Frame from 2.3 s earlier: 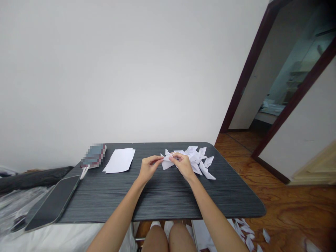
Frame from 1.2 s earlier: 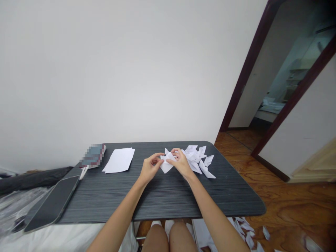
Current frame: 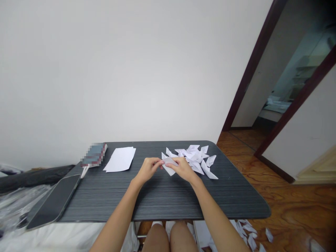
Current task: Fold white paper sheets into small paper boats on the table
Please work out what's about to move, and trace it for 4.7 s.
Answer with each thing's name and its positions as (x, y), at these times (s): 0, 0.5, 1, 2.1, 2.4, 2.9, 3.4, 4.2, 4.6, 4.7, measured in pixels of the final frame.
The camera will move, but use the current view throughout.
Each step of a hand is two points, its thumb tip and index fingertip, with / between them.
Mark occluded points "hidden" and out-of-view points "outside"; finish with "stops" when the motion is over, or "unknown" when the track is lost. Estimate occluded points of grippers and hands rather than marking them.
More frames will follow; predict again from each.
folded white paper sheet: (170, 166) (171, 166) (170, 168) (169, 168) (167, 169) (165, 163) (168, 167) (160, 182) stops
left hand: (164, 162)/(163, 169) (160, 155)/(161, 163) (163, 160)/(163, 168) (166, 164)/(164, 171) (163, 159)/(163, 167) (161, 158)/(165, 156) (163, 159)/(162, 159) (157, 190)/(159, 185) unknown
right hand: (166, 164)/(166, 167) (169, 163)/(163, 159) (170, 167)/(164, 166) (166, 163)/(165, 166) (166, 162)/(165, 170) (166, 159)/(166, 158) (165, 161)/(167, 161) (161, 181)/(159, 182) (161, 187)/(158, 185) (161, 186)/(158, 186)

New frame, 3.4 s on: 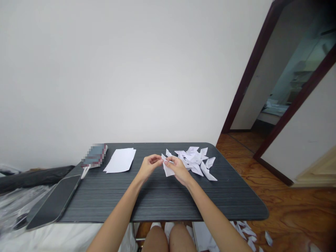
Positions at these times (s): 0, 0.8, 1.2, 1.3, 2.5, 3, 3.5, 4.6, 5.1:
folded white paper sheet: (168, 168) (160, 183) (158, 182) (158, 182) (158, 183) (158, 183) (157, 182) (160, 183) (159, 185)
left hand: (164, 161)/(162, 160) (157, 191)/(159, 186) unknown
right hand: (165, 162)/(167, 163) (162, 182)/(159, 184) (161, 188)/(158, 186) (161, 187)/(158, 187) (167, 181)/(160, 179) (170, 186)/(167, 189) (161, 183)/(163, 176) (167, 184)/(165, 181) (177, 190)/(170, 189)

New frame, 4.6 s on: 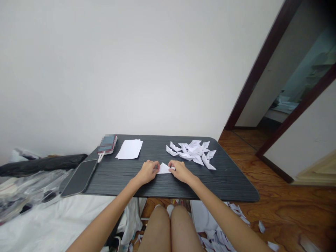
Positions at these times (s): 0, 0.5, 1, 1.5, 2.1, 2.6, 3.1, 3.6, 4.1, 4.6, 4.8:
folded white paper sheet: (164, 169) (164, 170) (163, 164) (161, 163) (161, 166) (164, 169) (164, 163) (163, 158) (166, 162) (165, 167) (166, 166)
left hand: (158, 170)/(159, 170) (156, 171)/(156, 170) (156, 165)/(156, 162) (156, 162)/(159, 167) (155, 165)/(156, 166) (157, 165)/(158, 165) (156, 165)/(156, 163) (156, 161)/(155, 161) (160, 167)/(162, 165) (156, 167)/(156, 171) (157, 167)/(156, 173)
right hand: (170, 169)/(169, 167) (179, 174)/(174, 173) (168, 165)/(168, 164) (168, 164)/(166, 165) (172, 164)/(167, 159) (171, 165)/(169, 164) (174, 162)/(171, 161) (170, 160)/(172, 161) (174, 159)/(175, 161) (175, 163)/(176, 169) (175, 162)/(176, 168)

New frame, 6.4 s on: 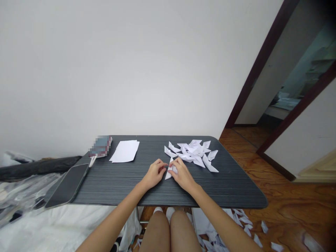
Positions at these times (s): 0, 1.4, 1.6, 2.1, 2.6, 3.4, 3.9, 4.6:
folded white paper sheet: (170, 170) (172, 163) (172, 158) (172, 143) (171, 141) (167, 146) (169, 146) (170, 150)
left hand: (165, 168)/(170, 166) (174, 165)/(172, 160) (174, 161)/(172, 156) (171, 146)/(172, 144) (169, 147)/(169, 149) (163, 143)/(167, 143) (167, 144)/(168, 139) (168, 145)/(168, 146)
right hand: (170, 170)/(169, 168) (173, 162)/(171, 162) (173, 158)/(170, 160) (172, 144)/(170, 147) (170, 142)/(170, 147) (172, 146)/(168, 142) (170, 149)/(168, 138) (172, 150)/(167, 148)

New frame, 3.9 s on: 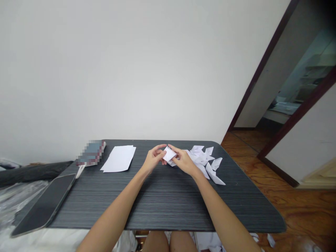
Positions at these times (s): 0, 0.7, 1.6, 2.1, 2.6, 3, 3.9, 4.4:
folded white paper sheet: (169, 154) (170, 159) (157, 183) stops
left hand: (167, 152)/(168, 146) (168, 153)/(168, 154) (152, 183)/(158, 179) (150, 186)/(157, 182) (152, 187)/(156, 186) (148, 187)/(152, 187) (151, 183)/(153, 183) (148, 181)/(147, 185)
right hand: (170, 157)/(168, 145) (172, 159)/(167, 156) (164, 183)/(157, 179) (165, 184)/(163, 180) (167, 185)/(160, 185) (169, 193)/(158, 189) (162, 180)/(162, 183) (161, 180)/(163, 181)

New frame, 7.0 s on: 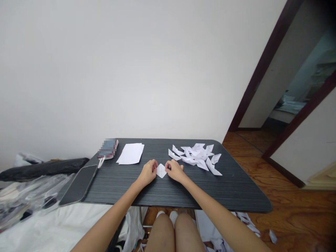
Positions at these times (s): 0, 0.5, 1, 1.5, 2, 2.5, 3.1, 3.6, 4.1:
folded white paper sheet: (161, 171) (160, 171) (157, 169) (169, 159) (169, 162) (169, 164) (169, 161) (170, 164) (171, 164)
left hand: (155, 170)/(159, 168) (151, 171)/(158, 171) (158, 177)/(161, 167) (165, 158)/(167, 159) (164, 161)/(166, 159) (167, 162)/(170, 164) (167, 160)/(169, 162) (168, 162)/(168, 169) (168, 163)/(171, 169)
right hand: (167, 170)/(166, 169) (171, 172)/(164, 167) (164, 168)/(159, 168) (171, 158)/(166, 156) (174, 161)/(171, 161) (172, 164)/(168, 161) (169, 160)/(170, 165) (172, 156)/(174, 165) (173, 156)/(175, 165)

